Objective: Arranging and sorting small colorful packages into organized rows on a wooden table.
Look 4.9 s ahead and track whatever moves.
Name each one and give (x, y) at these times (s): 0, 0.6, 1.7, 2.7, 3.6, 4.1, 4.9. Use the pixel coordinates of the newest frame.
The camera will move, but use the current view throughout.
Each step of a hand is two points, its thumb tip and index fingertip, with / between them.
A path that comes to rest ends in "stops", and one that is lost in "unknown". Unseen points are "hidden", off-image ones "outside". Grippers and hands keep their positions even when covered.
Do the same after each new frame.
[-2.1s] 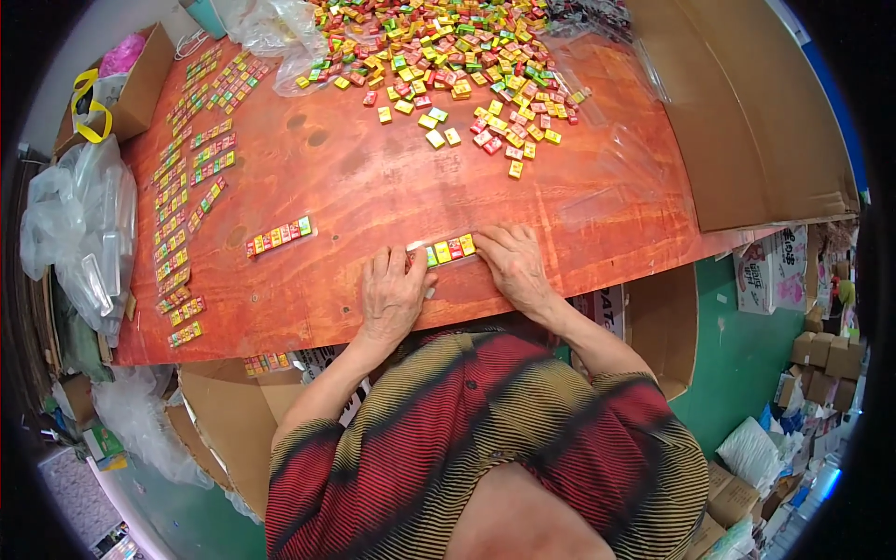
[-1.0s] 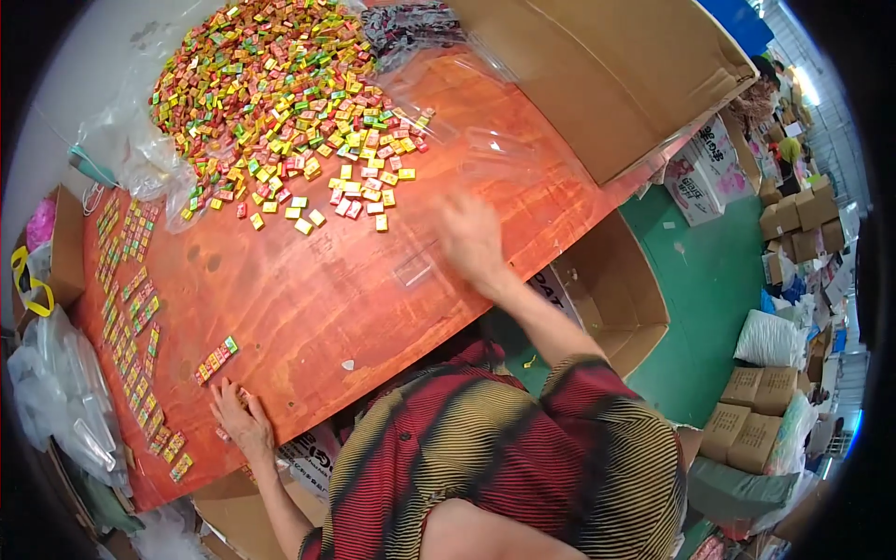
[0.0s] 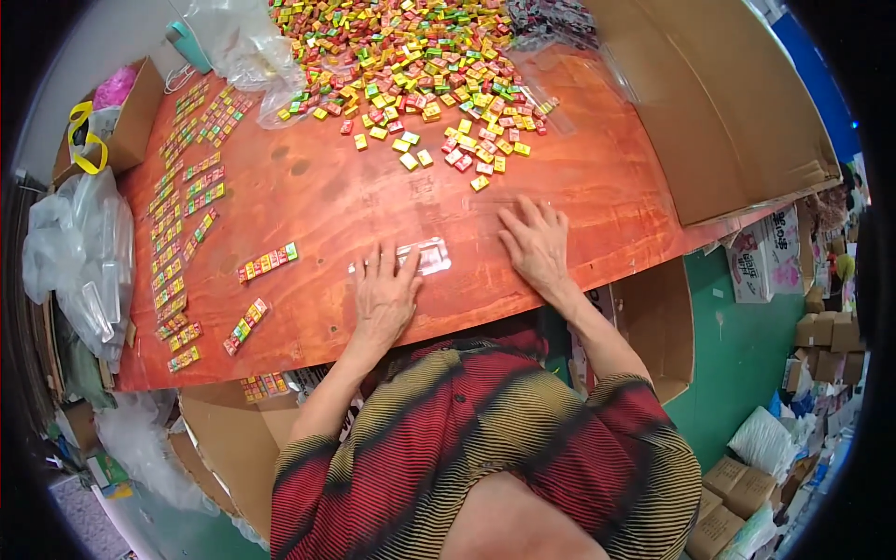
clear plastic candy tray: (402, 259) (371, 265) (411, 280) stops
row of small colorful candy packs: hidden hidden hidden hidden hidden (395, 203) (415, 198)
left hand: (420, 284)/(417, 249) (387, 283)/(380, 266) (421, 272)/(412, 250) (377, 198)/(375, 176) (374, 223)/(368, 204) (399, 222)/(392, 193) (416, 213)/(411, 191)
right hand: (507, 237)/(511, 215) (533, 210)/(533, 190) (548, 202)/(552, 175) (418, 179)/(404, 170) (384, 188)/(389, 183) (433, 188)/(424, 178) (448, 190)/(445, 180)

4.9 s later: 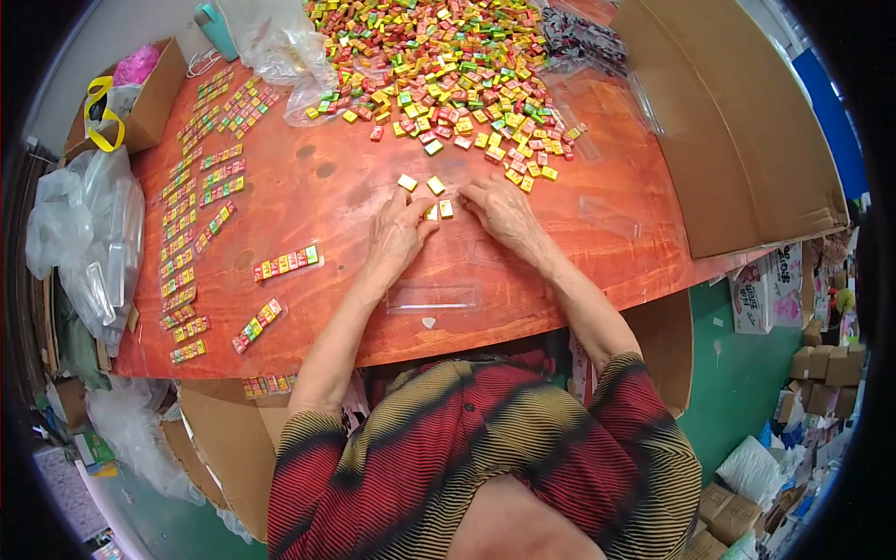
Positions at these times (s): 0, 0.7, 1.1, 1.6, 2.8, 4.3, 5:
clear plastic candy tray: (433, 295) (433, 295) (433, 295) (433, 295) (433, 295) (394, 309) (294, 347)
row of small colorful candy packs: (437, 211) (437, 211) (443, 210) (445, 210) (433, 254) hidden hidden
left hand: (437, 227)/(433, 204) (442, 224)/(441, 197) (437, 226)/(438, 203) (434, 223)/(432, 205) (426, 265)/(426, 241) (430, 330)/(408, 284) (334, 342)/(299, 317)
right hand: (471, 206)/(468, 196) (478, 196)/(481, 188) (459, 219)/(466, 211) (440, 156)/(446, 148) (450, 265)/(445, 245) (417, 348)/(410, 290) (304, 267)/(285, 252)

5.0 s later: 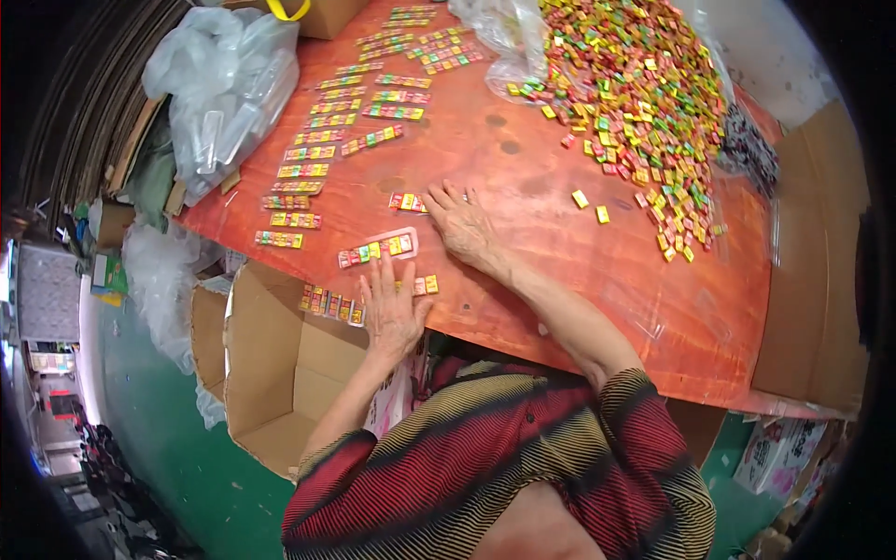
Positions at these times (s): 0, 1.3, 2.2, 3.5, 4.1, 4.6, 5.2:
clear tray filled with colorful candies: (424, 203) (374, 157) stops
clear plastic candy tray: (399, 288) (349, 213) stops
clear plastic candy tray: hidden (619, 300) (553, 274) (548, 289) (554, 296) stops
clear plastic candy tray: hidden hidden (632, 284) (630, 301) (625, 302) stops
left hand: (432, 302)/(413, 263) (540, 315)/(553, 277) (530, 288)/(537, 271) (531, 304)/(537, 285) (545, 263)/(551, 241) (586, 173)/(586, 145) (535, 287)/(543, 255)
right hand: (439, 221)/(426, 197) (664, 300)/(673, 278) (706, 238)/(713, 235) (622, 322)/(631, 301) (694, 298)/(703, 291) (617, 196)/(632, 174) (616, 298)/(619, 285)

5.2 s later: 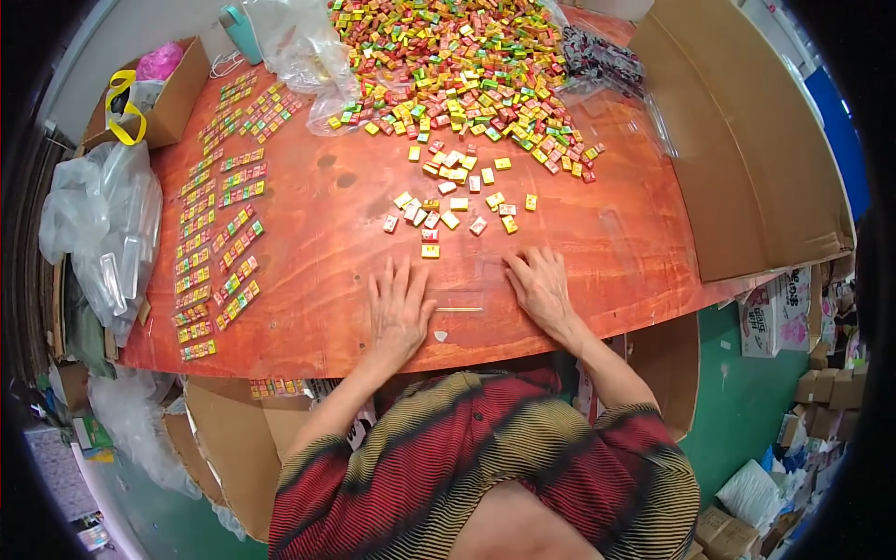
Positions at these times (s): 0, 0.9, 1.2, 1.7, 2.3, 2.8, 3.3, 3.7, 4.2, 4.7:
clear plastic candy tray: (512, 269) hidden hidden hidden hidden hidden hidden hidden hidden (517, 288)
left hand: (427, 297)/(421, 265) (401, 244)/(402, 220) (403, 249)/(404, 234) (407, 251)/(409, 245) (395, 256)/(395, 243) (361, 279)/(346, 235) (415, 266)/(407, 227) (433, 255)/(426, 226) (452, 253)/(447, 224) (443, 252)/(440, 232)
right hand: (512, 271)/(509, 257) (466, 215)/(467, 200) (442, 225)/(440, 217) (453, 246)/(435, 234) (408, 213)/(412, 204) (368, 261)/(352, 244) (439, 248)/(432, 231) (459, 237)/(458, 224) (482, 245)/(486, 235) (472, 225)/(470, 211)

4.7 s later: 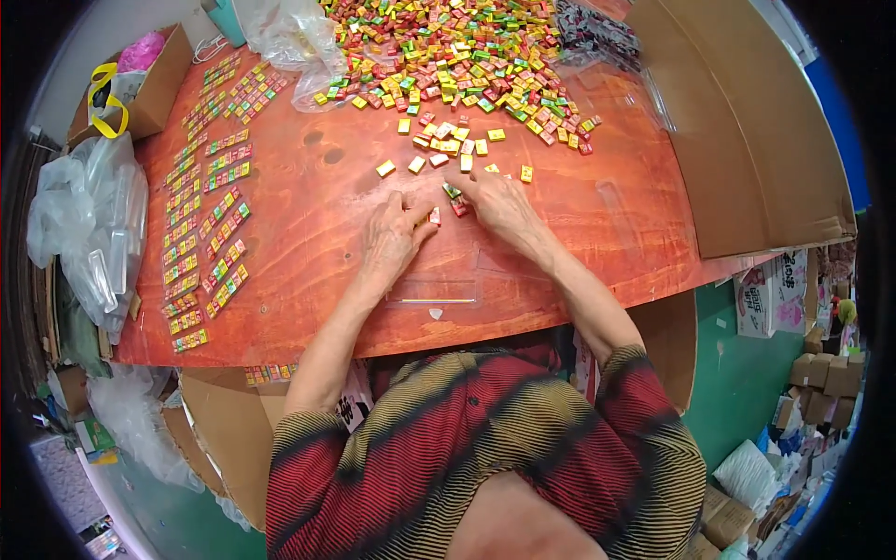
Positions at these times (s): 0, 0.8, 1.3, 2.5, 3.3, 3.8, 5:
row of small colorful candy packs: (434, 216) (454, 207) (457, 206) (454, 207) (456, 206) (453, 208) (450, 212)
right hand: (464, 200)/(462, 186) (502, 207)/(501, 186) (509, 194)/(510, 183) (500, 169)/(500, 148) (504, 219)/(505, 201) (478, 223)/(474, 191) (469, 223)/(464, 193)

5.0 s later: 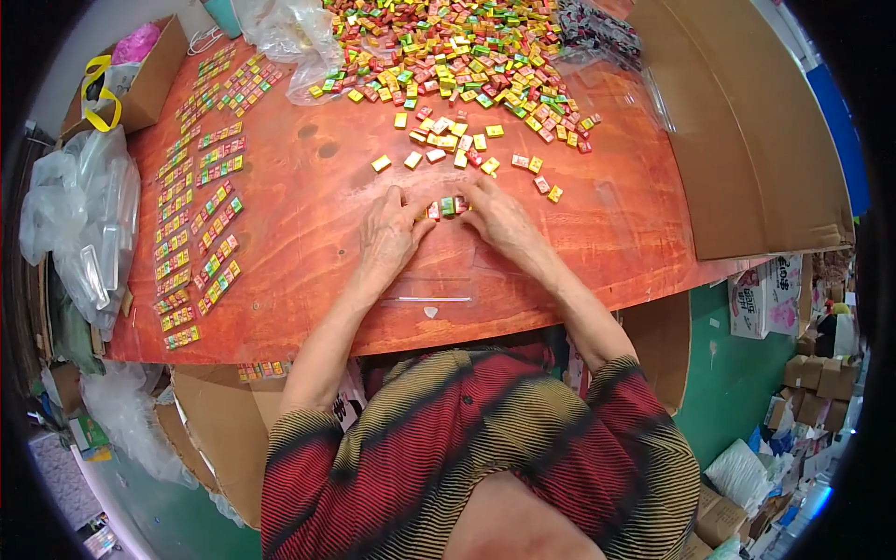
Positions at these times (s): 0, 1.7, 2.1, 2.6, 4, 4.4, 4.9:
clear plastic candy tray: (427, 290) (422, 287) (381, 289) (316, 268) (314, 281) (314, 281) hidden
clear plastic candy tray: hidden hidden (495, 264) (471, 280) stops
left hand: (432, 224)/(430, 202) (434, 329)/(423, 274) (417, 322)/(390, 270) (360, 253)/(343, 219) (381, 2)/outside (425, 55)/(419, 47) (424, 120)/(426, 106)
right hand: (465, 218)/(459, 188) (450, 342)/(446, 285) (486, 285)/(482, 255) (463, 211)/(452, 184) (482, 3)/outside (452, 50)/(454, 39) (435, 111)/(436, 103)

